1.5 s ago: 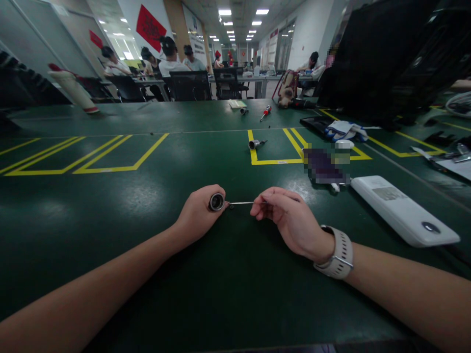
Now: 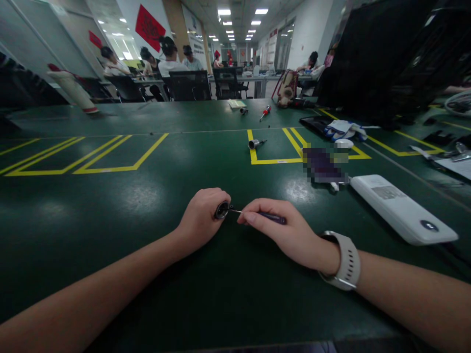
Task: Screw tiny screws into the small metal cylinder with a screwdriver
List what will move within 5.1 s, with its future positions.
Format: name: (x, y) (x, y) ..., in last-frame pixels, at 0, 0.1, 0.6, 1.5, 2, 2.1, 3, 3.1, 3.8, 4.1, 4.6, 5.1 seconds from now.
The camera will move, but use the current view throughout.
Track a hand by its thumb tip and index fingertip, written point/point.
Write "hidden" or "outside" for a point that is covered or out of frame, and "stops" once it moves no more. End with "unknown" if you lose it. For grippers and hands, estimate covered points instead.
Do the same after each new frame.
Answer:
purple-handled screwdriver: (258, 214) (256, 208) (259, 215) (246, 206) (245, 204) (245, 205) (257, 204) (257, 204) (256, 223) (255, 218) (263, 216) (245, 205)
right hand: (245, 218)/(238, 224) (250, 208)/(242, 216) (247, 214)/(239, 221) (252, 202)/(245, 209) (255, 198)/(248, 205) (253, 202)/(246, 209) (256, 199)/(253, 210) (257, 199)/(255, 210) (245, 226)/(237, 230) (244, 225)/(232, 224) (249, 218)/(243, 228) (255, 197)/(247, 206)

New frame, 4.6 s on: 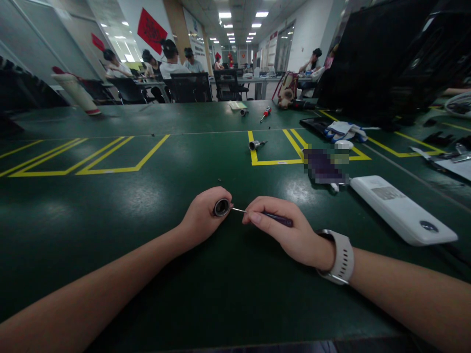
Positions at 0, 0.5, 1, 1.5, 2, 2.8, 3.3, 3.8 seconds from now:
small metal cylinder: (222, 207) (218, 206) (221, 207) (219, 204) (218, 202) (222, 205) (174, 175) (134, 169)
purple-handled screwdriver: (263, 215) (245, 205) (245, 206) (253, 204) (251, 201) (262, 206) (253, 198) (201, 158)
left hand: (229, 206)/(226, 210) (227, 204)/(225, 208) (223, 205)/(225, 210) (223, 203)/(224, 207) (219, 202)/(222, 205) (218, 205)/(224, 206) (185, 180)/(179, 178) (147, 166)/(140, 171)
right hand: (250, 217)/(243, 226) (255, 197)/(248, 206) (253, 200)/(246, 209) (256, 194)/(253, 201) (261, 193)/(257, 203) (255, 201)/(250, 212) (243, 201)/(235, 197) (188, 161)/(190, 158)

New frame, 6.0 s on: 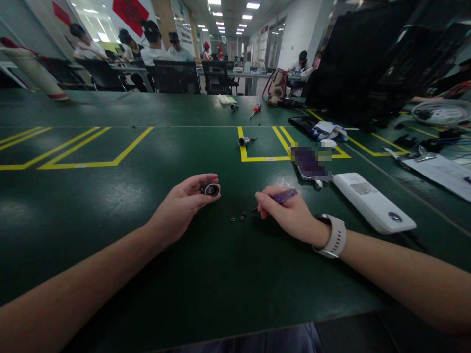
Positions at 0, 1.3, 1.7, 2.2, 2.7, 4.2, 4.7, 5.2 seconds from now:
small metal cylinder: (211, 190) (195, 184) (200, 188) (205, 190) (205, 191) (206, 197) (204, 194) (207, 193)
purple-handled screwdriver: (273, 200) (227, 222) (249, 195) (250, 196) (251, 203) (250, 206) (254, 201) (249, 217)
tiny dark screw: (233, 219) hidden (218, 209) (221, 207) (222, 204) hidden hidden hidden
tiny dark screw: (242, 218) (242, 218) (242, 218) (242, 218) (242, 218) (242, 218) (225, 221) (221, 218)
left hand: (216, 196)/(217, 178) (201, 184)/(197, 174) (204, 192)/(203, 178) (211, 193)/(209, 180) (210, 195)/(209, 180) (214, 194)/(213, 186) (212, 195)/(212, 185) (213, 195)/(210, 184)
right hand: (255, 197)/(260, 214) (218, 234)/(208, 226) (236, 187)/(236, 201) (232, 190)/(234, 207) (231, 197)/(234, 212) (231, 202)/(232, 209) (240, 190)/(245, 208) (230, 208)/(239, 225)

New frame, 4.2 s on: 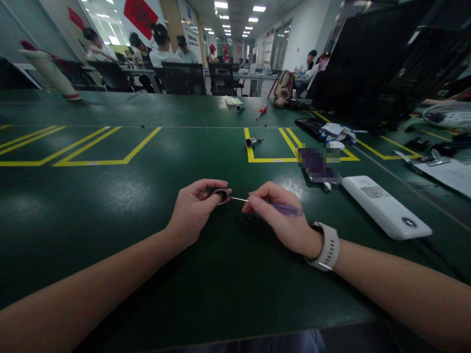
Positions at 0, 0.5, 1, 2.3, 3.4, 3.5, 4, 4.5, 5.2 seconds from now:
small metal cylinder: (221, 196) (219, 193) (221, 192) (225, 197) (221, 194) (222, 195) (228, 202) stops
purple-handled screwdriver: (268, 206) (270, 201) (266, 217) (264, 218) (258, 236) (262, 236) stops
tiny dark screw: (240, 220) (241, 220) (237, 217) (233, 219) (227, 205) hidden hidden hidden hidden
left hand: (228, 193)/(227, 185) (226, 194)/(226, 184) (228, 195)/(224, 183) (230, 199)/(230, 186) (226, 194)/(225, 182) (226, 193)/(227, 183) (233, 200)/(234, 189) stops
right hand: (249, 201)/(249, 208) (255, 190)/(260, 208) (247, 207)/(255, 225) (243, 210)/(249, 227) (241, 237)/(241, 239) (242, 234)/(242, 235) (242, 230)/(241, 230) stops

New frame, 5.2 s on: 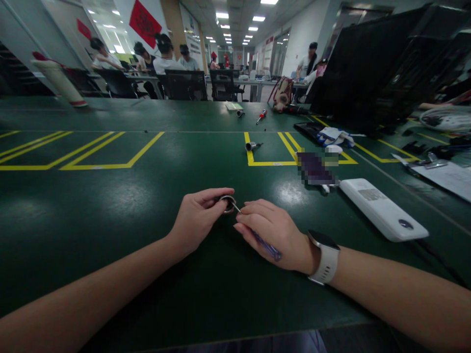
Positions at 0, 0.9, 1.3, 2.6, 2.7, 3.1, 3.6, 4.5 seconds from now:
purple-handled screwdriver: (258, 235) (275, 200) (270, 201) (260, 220) (260, 221) (259, 224) stops
left hand: (232, 200)/(235, 191) (231, 201)/(227, 188) (231, 201)/(226, 187) (231, 201)/(233, 193) stops
right hand: (238, 231)/(238, 231) (259, 186)/(265, 206) (253, 188)/(259, 207) (244, 221)/(241, 222) (245, 221)/(240, 220) (243, 223)/(240, 223) stops

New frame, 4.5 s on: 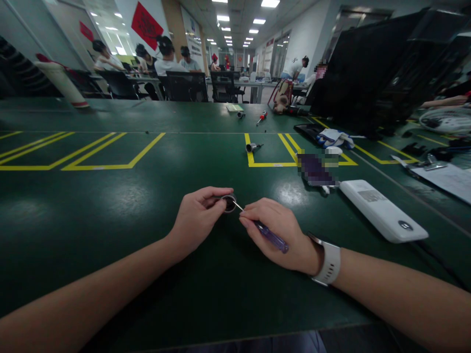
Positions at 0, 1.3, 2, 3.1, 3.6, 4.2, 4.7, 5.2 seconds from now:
small metal cylinder: (229, 203) (222, 199) (216, 200) (222, 207) (220, 204) (223, 213) (217, 208) (220, 213)
purple-handled screwdriver: (260, 227) (264, 222) (261, 211) (255, 219) (250, 201) (257, 213) (254, 209) (245, 211)
left hand: (232, 200)/(235, 192) (226, 195)/(231, 186) (229, 205)/(219, 196) (223, 208)/(225, 211) (224, 205)/(223, 208) (224, 211)/(225, 215) (221, 207)/(221, 211) (222, 212)/(223, 215)
right hand: (245, 226)/(239, 225) (248, 220)/(244, 222) (252, 216)/(240, 215) (246, 222)/(242, 224) (253, 198)/(251, 202) (249, 214)/(242, 220) (247, 213)/(239, 216) (252, 206)/(246, 212)

